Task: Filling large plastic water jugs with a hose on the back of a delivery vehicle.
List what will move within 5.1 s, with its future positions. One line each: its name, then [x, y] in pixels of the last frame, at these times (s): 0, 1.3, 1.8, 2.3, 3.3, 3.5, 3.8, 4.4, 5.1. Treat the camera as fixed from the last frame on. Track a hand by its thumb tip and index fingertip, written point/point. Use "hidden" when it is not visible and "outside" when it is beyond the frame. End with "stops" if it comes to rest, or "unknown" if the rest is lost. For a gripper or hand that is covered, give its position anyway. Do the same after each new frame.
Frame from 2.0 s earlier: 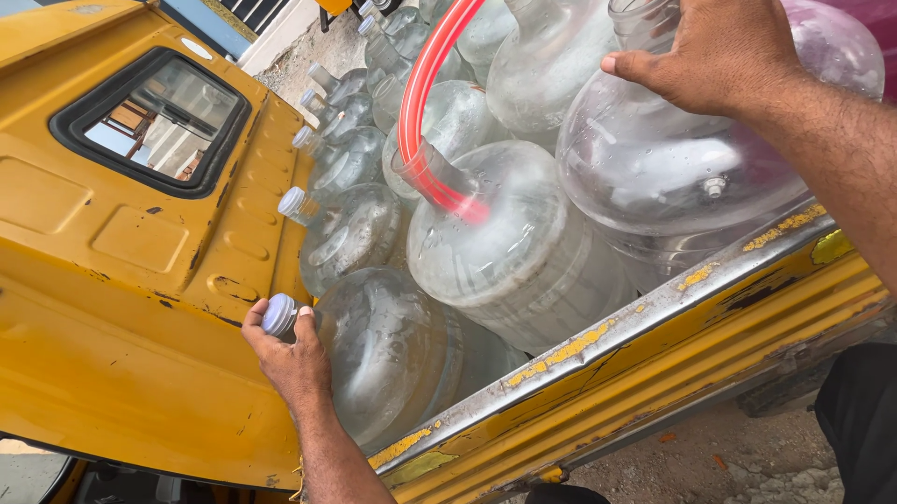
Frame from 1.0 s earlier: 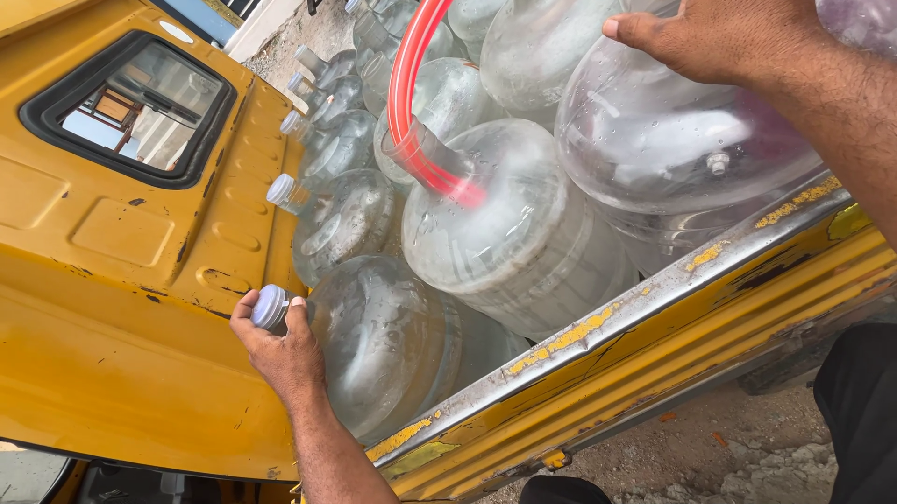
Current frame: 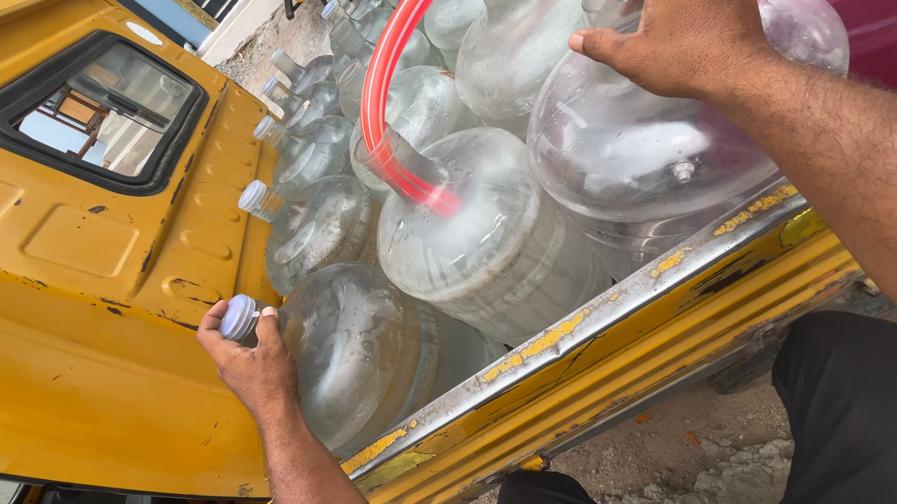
left hand: [269, 311]/[224, 303] [274, 317]/[230, 312] [278, 311]/[234, 310] [250, 316]/[226, 308] [314, 303]/[256, 281] [332, 308]/[270, 273] [359, 295]/[286, 249] [363, 302]/[312, 230] [397, 318]/[356, 226]
right hand: [585, 51]/[644, 27] [571, 57]/outside [573, 63]/outside [571, 65]/outside [574, 67]/outside [574, 68]/outside [574, 67]/outside [567, 69]/outside [564, 66]/outside

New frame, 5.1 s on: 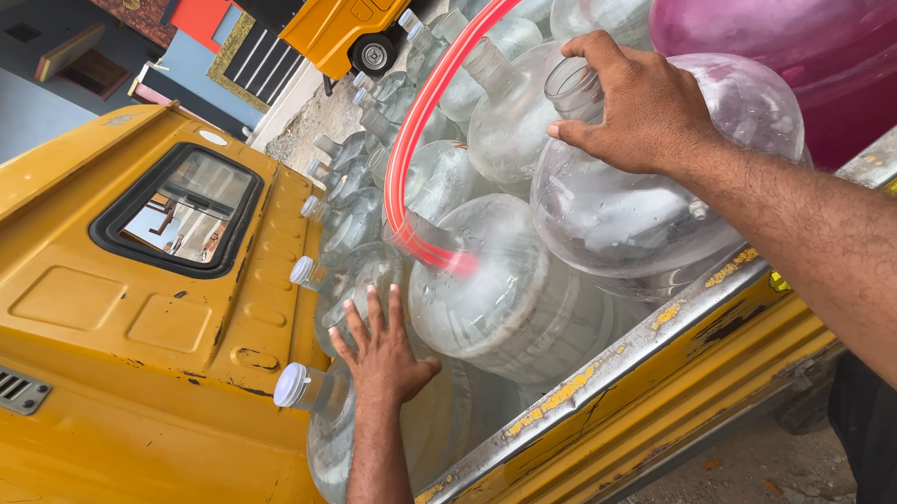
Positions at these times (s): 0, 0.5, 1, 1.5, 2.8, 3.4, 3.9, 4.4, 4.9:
left hand: [432, 374]/[388, 291] [415, 378]/[354, 311] [400, 372]/[328, 331] [385, 412]/[307, 382] [343, 502]/outside [360, 493]/[318, 495] outside/[342, 482] [352, 428]/[318, 421] [372, 423]/[328, 425]
right hand: [556, 138]/[573, 55] [559, 136]/[575, 55] [563, 133]/[578, 51] [565, 136]/[583, 51] [571, 131]/[608, 71] [572, 125]/[623, 93] [573, 124]/[627, 91] [576, 134]/[606, 61] [577, 129]/[602, 53]

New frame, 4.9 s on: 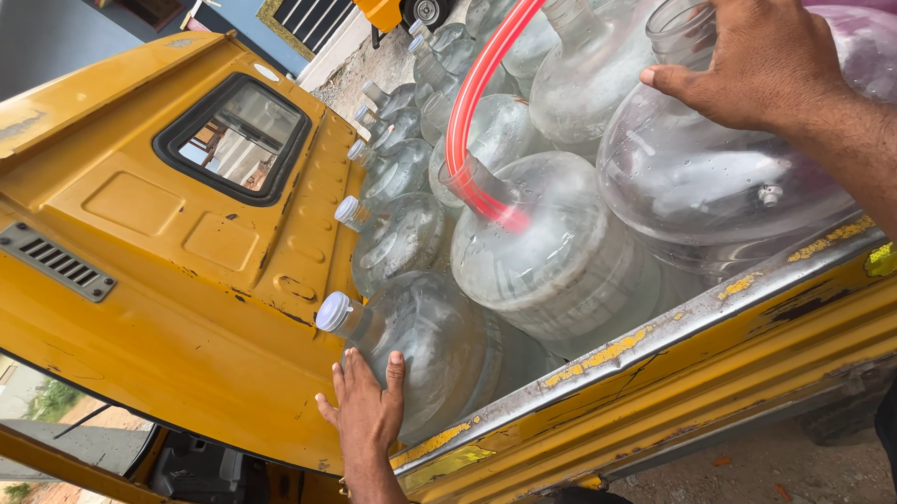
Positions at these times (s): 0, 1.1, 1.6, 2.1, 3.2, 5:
left hand: [397, 357]/[352, 355] [453, 346]/[413, 326] [451, 348]/[411, 329] [450, 348]/[413, 330] [453, 348]/[419, 331] unknown

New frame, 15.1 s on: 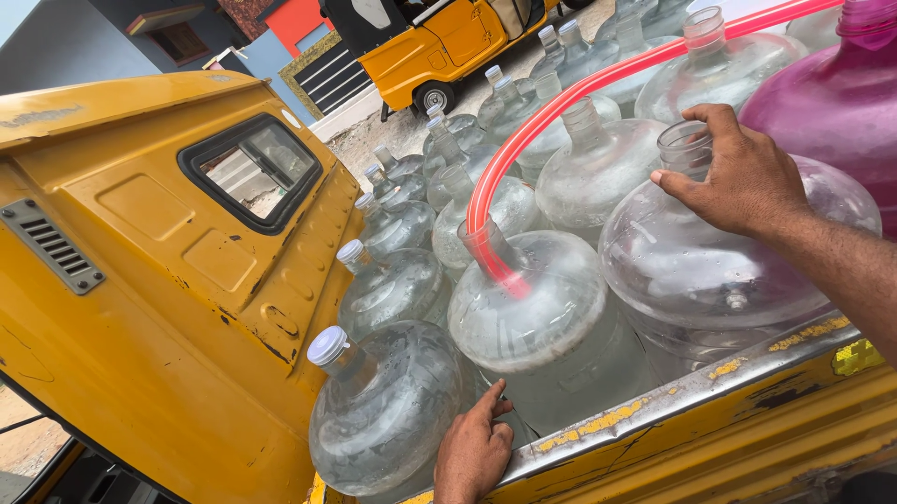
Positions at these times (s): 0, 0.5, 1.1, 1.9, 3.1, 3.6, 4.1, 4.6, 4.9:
left hand: [497, 435]/[497, 383] [495, 435]/[497, 384] [497, 434]/[497, 383] [499, 311]/[466, 266] [509, 263]/[451, 218] [493, 277]/[452, 219] [501, 273]/[453, 221] [512, 267]/[451, 222] [497, 276]/[452, 221]
right hand: [661, 182]/[696, 115] [661, 187]/[687, 122] [663, 184]/[690, 129] [623, 307]/[593, 254] [576, 235]/[564, 224] [560, 221]/[561, 221] [563, 215]/[569, 213] [560, 219]/[572, 217] [561, 220]/[574, 219]

